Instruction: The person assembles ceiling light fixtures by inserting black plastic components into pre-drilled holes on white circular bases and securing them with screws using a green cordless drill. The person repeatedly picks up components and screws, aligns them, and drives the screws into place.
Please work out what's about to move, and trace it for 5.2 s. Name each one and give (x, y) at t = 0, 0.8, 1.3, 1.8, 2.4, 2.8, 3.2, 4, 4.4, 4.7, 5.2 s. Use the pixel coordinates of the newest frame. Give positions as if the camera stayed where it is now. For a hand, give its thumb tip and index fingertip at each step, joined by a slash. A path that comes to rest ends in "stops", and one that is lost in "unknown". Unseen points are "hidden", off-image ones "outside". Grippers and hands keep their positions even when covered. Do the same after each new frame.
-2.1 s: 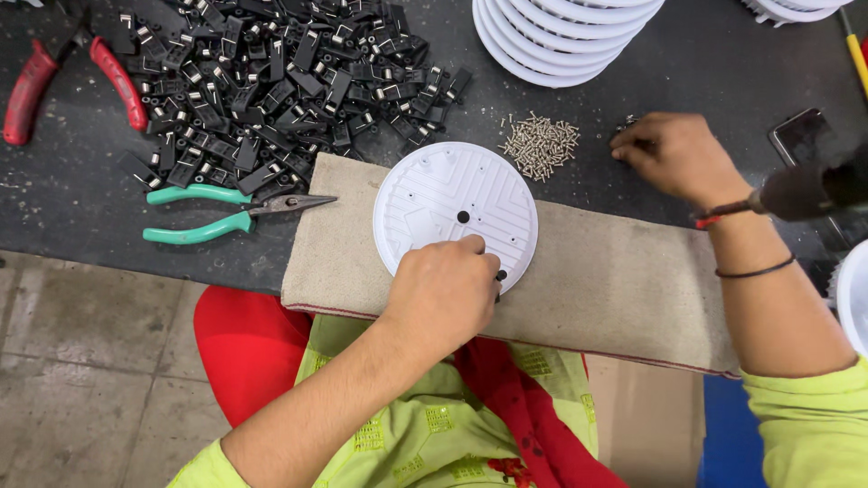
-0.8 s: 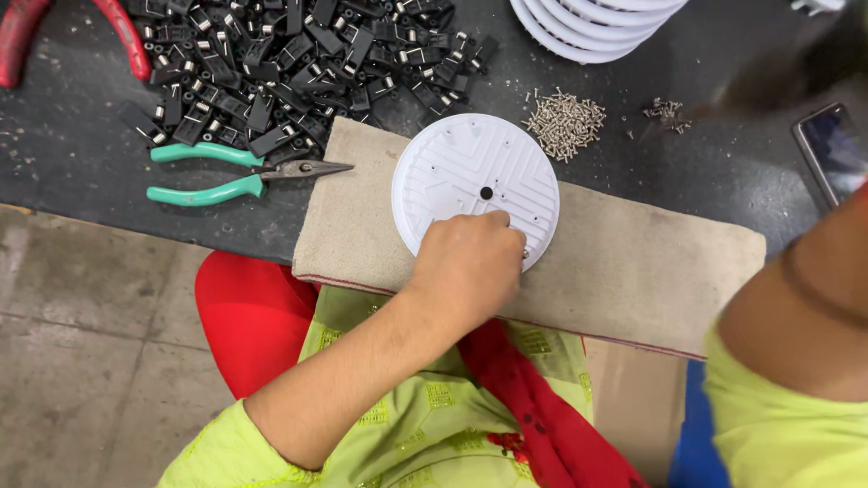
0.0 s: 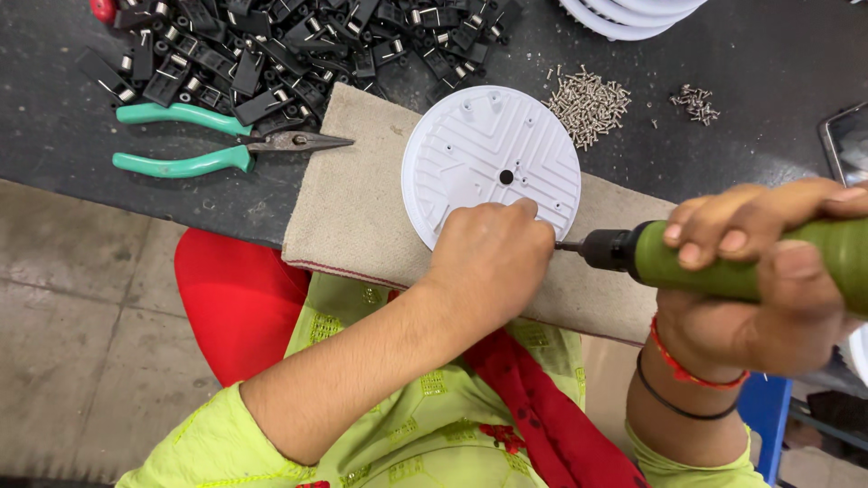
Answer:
green electric screwdriver: (759, 260) (760, 261) outside hidden hidden hidden hidden hidden hidden outside (800, 315)
left hand: (531, 246)/(524, 252) (531, 265)/(523, 240) (533, 274)/(518, 199) (532, 270)/(515, 196) (532, 264)/(516, 192) (533, 268)/(515, 196) (518, 270)/(518, 199) (532, 266)/(511, 197) (535, 265)/(500, 181) (537, 269)/(504, 184) (544, 272)/(513, 183)
right hand: (804, 263)/(817, 218) (734, 258)/(785, 214) (833, 268)/(787, 166) (639, 125)/(635, 110) (649, 128)/(645, 117) (626, 187)/(621, 170) (527, 257)/(529, 242) outside (842, 144)/outside (723, 256)/(737, 230) (732, 273)/(750, 240)

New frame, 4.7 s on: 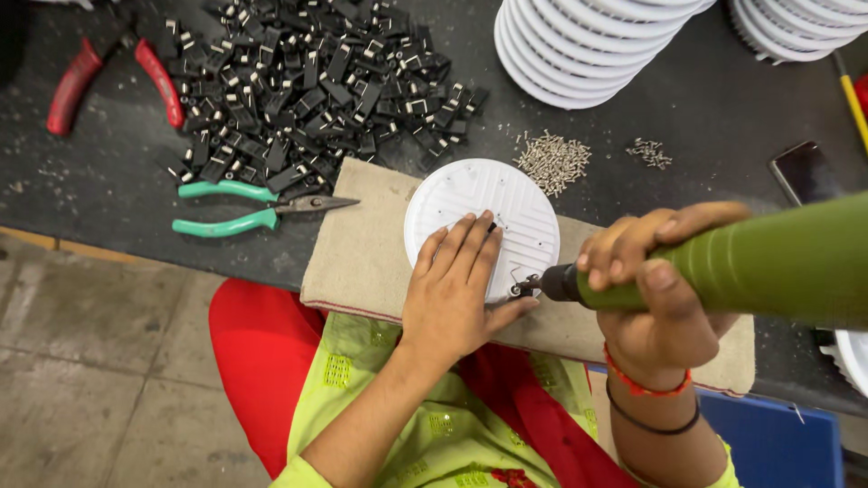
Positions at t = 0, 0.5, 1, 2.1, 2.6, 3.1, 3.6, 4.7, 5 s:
white circular light base: (484, 228) (487, 228) (493, 232) (452, 285) (453, 294) (489, 261) (497, 266) (496, 265) (486, 248)
green electric screwdriver: (739, 268) (682, 281) (663, 298) outside outside (798, 299) (760, 317) (736, 294) (775, 250)
black plastic spring clip: (523, 286) (523, 286) (523, 286) (441, 358) (455, 281) (471, 197) (474, 196) (472, 196) (474, 169)
left hand: (530, 305)/(491, 230) (536, 306)/(499, 228) (541, 313)/(506, 234) (460, 333)/(438, 309) (399, 267)/(427, 237) (480, 202)/(488, 186) (489, 205)/(495, 189) (485, 204)/(488, 190) (471, 148)/(468, 141)
right hand: (663, 267)/(674, 246) (676, 281)/(689, 253) (660, 317)/(683, 271) (695, 244)/(692, 162) (748, 240)/(787, 202) (703, 304)/(711, 265) (661, 310)/(694, 280) (622, 306)/(651, 274) (714, 291)/(702, 227)

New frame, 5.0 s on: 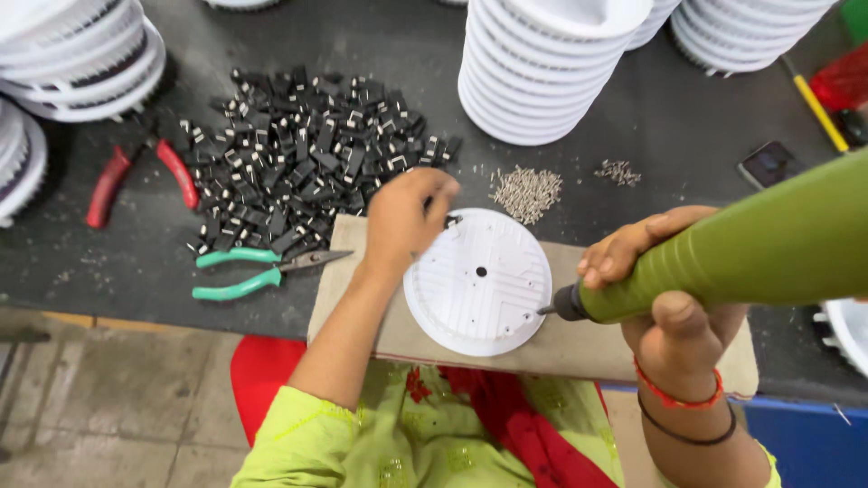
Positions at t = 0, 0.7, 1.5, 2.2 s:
green electric screwdriver: (732, 252) (804, 56) (804, 56) hidden
black plastic spring clip: hidden (429, 189) (501, 333) (525, 334)
left hand: (452, 191)/(450, 184) (424, 205)/(423, 177) (488, 346)/(491, 332) (508, 342)/(496, 340)
right hand: (664, 298)/(651, 240) (484, 328)/(493, 297) (524, 340)/(518, 324) (545, 330)/(541, 329)

